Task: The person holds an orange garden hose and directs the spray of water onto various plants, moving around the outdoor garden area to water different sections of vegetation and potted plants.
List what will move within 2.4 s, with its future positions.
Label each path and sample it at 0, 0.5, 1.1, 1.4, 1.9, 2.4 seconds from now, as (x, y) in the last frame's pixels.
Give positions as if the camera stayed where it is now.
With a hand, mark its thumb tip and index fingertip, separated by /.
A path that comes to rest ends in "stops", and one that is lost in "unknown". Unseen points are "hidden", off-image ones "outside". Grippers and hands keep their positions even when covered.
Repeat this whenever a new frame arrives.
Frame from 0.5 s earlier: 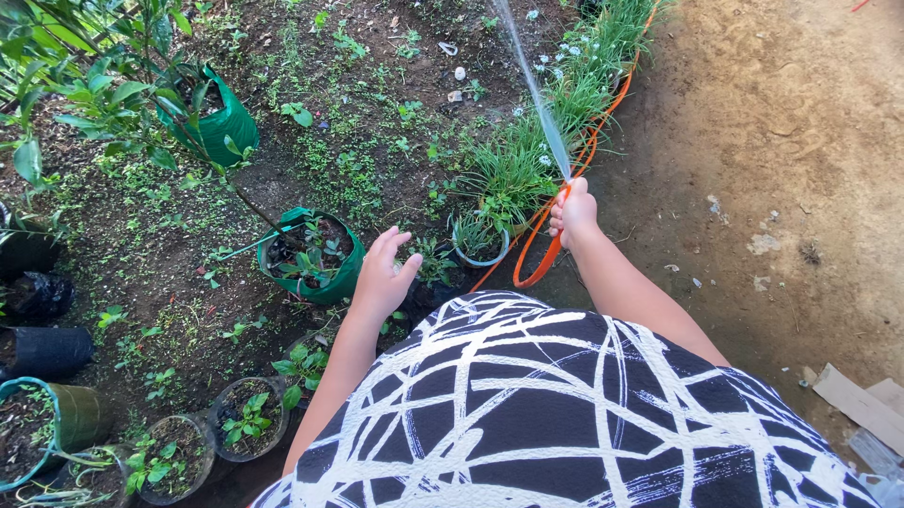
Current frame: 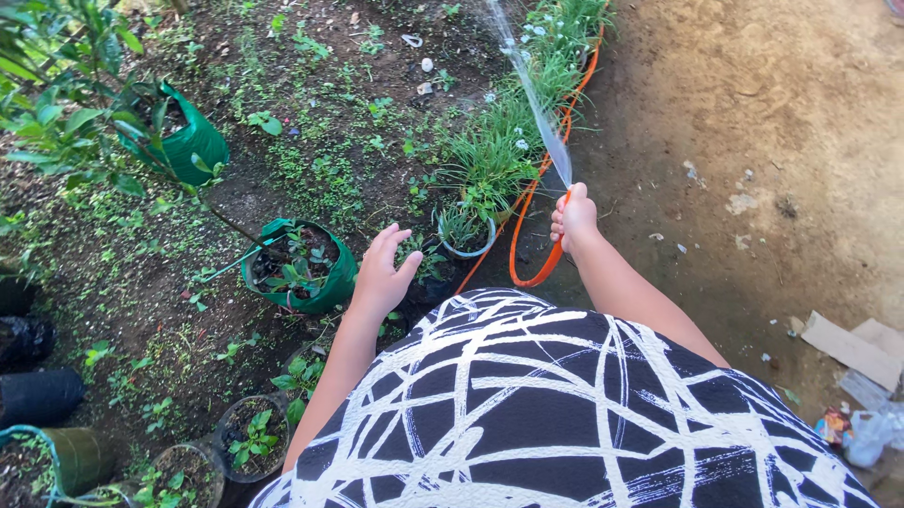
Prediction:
orange garden hose: (554, 257) (562, 285) (546, 327) (537, 342) (538, 342) (553, 338)
left hand: (418, 256)/(407, 233) (434, 257)/(428, 231) (429, 273)/(429, 247) (428, 278)/(430, 253) (426, 276)/(428, 251) (435, 275)/(436, 249)
right hand: (572, 187)/(566, 208) (588, 221)/(578, 241) (578, 269)/(565, 288) (569, 282)/(557, 303) (563, 280)/(553, 302) (575, 273)/(566, 295)

